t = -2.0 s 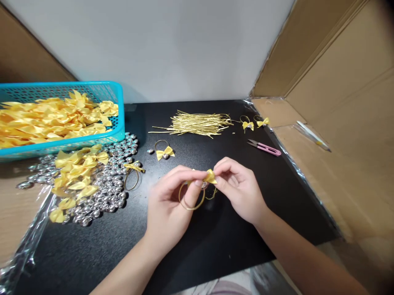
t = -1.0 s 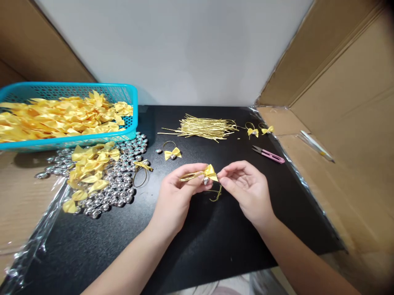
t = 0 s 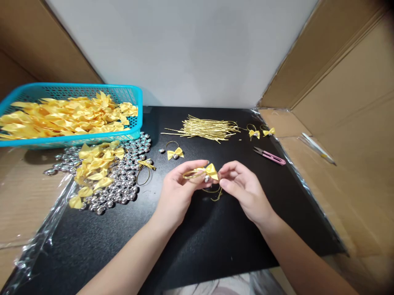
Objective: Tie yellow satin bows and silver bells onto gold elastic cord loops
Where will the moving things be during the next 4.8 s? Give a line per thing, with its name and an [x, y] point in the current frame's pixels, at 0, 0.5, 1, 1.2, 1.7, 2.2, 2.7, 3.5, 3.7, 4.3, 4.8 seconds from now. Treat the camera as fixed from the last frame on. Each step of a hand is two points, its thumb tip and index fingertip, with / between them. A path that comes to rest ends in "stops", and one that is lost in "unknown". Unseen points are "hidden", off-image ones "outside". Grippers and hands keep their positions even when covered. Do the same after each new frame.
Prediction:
yellow satin bow with silver bell and gold loop: [210, 173] [205, 169] [211, 179] [208, 180] [207, 182] [212, 184] [211, 180] [211, 180] stops
thin gold cord with needle: [217, 193] [212, 188] [217, 195] [217, 198] [216, 202] [215, 193] [215, 175] [218, 172] [220, 171] [224, 168] [230, 157]
left hand: [211, 173]/[208, 165] [207, 167]/[204, 161] [217, 179]/[217, 166] [219, 181]/[215, 166] [218, 181]/[214, 168] [214, 182]/[215, 175] [213, 178]/[210, 165] stops
right hand: [216, 183]/[221, 177] [212, 190]/[218, 199] [219, 176]/[216, 174] [214, 180]/[210, 180] [213, 181]/[213, 186] [213, 171]/[215, 178] [216, 149]/[219, 154] [214, 125]/[221, 138] [214, 123]/[222, 137] [216, 123]/[224, 136] [237, 93]/[245, 115]

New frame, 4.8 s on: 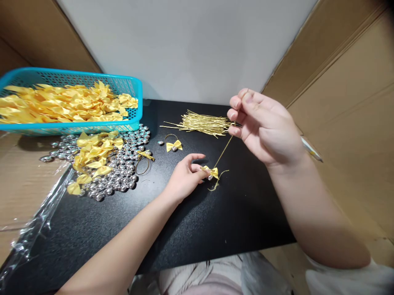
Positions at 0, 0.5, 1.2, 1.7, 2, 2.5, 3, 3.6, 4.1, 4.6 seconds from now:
yellow satin bow with silver bell and gold loop: [211, 173] [210, 174] [210, 172] [212, 176] [213, 177] [217, 179] [220, 179] [220, 177] [217, 180] [217, 181]
thin gold cord with needle: [228, 144] [239, 134] [243, 143] [256, 146] [254, 143] [245, 155] [257, 160] [254, 157] [263, 163] [261, 160]
left hand: [209, 172]/[206, 158] [210, 172]/[206, 159] [210, 171]/[206, 159] [211, 176]/[208, 163] [212, 177]/[210, 166] [221, 179]/[217, 172] [223, 181]/[221, 174] [222, 178]/[217, 171] [219, 183]/[215, 176] [220, 183]/[215, 174]
right hand: [236, 85]/[243, 106] [268, 63]/[266, 82] [266, 90]/[269, 99] [305, 75]/[333, 77] [302, 79]/[318, 78] [270, 116]/[281, 118] [296, 130]/[316, 121] [295, 126]/[311, 122] [320, 125]/[331, 122] [305, 128]/[320, 121]

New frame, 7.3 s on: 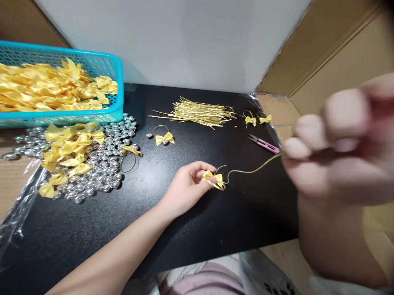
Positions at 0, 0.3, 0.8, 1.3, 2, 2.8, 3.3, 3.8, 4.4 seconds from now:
yellow satin bow with silver bell and gold loop: [213, 179] [212, 174] [210, 168] [211, 168] [205, 171] [211, 172] stops
thin gold cord with needle: [257, 169] [227, 176] [222, 173] [224, 174] [219, 181] [226, 174] [223, 177] [223, 178] [223, 180]
left hand: [222, 180]/[216, 174] [222, 175]/[209, 171] [217, 176]/[215, 168] [216, 171]/[219, 167] [219, 173]/[211, 170] [214, 172]/[209, 173] [217, 174]/[208, 174] [215, 174]/[208, 172] [216, 175]/[216, 174]
right hand: [331, 100]/[318, 127] [223, 157]/[216, 158] [223, 163]/[222, 163] [223, 162]/[223, 163] [220, 168]/[220, 168] [228, 161]/[228, 162] [223, 166]/[221, 172] [220, 168]/[219, 174] [218, 167]/[218, 173]

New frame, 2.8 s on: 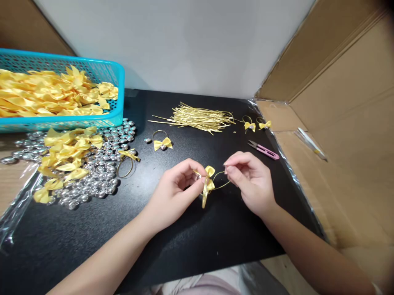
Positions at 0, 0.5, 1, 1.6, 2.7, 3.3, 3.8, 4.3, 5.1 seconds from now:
left hand: [211, 179]/[206, 180] [213, 182]/[205, 181] [211, 182]/[204, 179] [213, 183]/[213, 182] [212, 183]/[214, 180] [210, 185]/[209, 176] [210, 185]/[208, 178] [209, 185]/[206, 180] [212, 187]/[207, 181]
right hand: [225, 168]/[225, 170] [220, 174]/[217, 179] [217, 176]/[216, 182] [215, 174]/[215, 180] [217, 173]/[217, 180] [220, 175]/[219, 182] [216, 176]/[216, 182] [220, 175]/[219, 181] [214, 177]/[215, 181]

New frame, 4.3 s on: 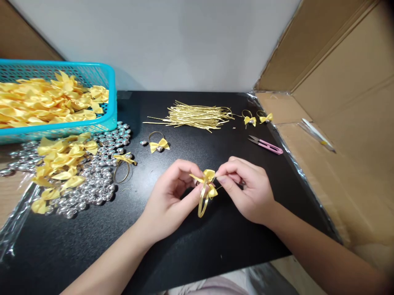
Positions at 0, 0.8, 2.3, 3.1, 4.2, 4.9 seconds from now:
yellow satin bow with silver bell and gold loop: [207, 184] [208, 187] stops
thin gold cord with needle: [219, 185] [218, 189] [211, 178] [212, 177] stops
left hand: [208, 187]/[203, 182] [210, 190]/[204, 183] [207, 199]/[208, 196] [208, 197]/[208, 194] [207, 192]/[214, 189] [207, 192]/[214, 189]
right hand: [219, 175]/[218, 182] [212, 178]/[214, 182] stops

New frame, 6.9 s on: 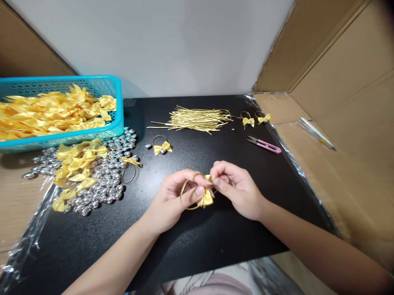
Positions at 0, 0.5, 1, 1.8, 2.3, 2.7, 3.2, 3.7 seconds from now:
thin gold cord with needle: [214, 192] [214, 191] [214, 192] [212, 200] [212, 200] [212, 200] [212, 200] [214, 191]
left hand: [205, 192]/[205, 188] [207, 190]/[209, 185] [205, 188]/[206, 188] [211, 184]/[213, 185] [212, 187]/[214, 184] [212, 186]/[216, 183] [210, 186]/[216, 182] [204, 182]/[206, 177]
right hand: [210, 180]/[213, 185] [210, 179]/[212, 184] [209, 177]/[211, 183] [208, 177]/[207, 182] [207, 179]/[206, 182] [207, 177]/[206, 181] [208, 177]/[207, 180] [213, 175]/[209, 173]

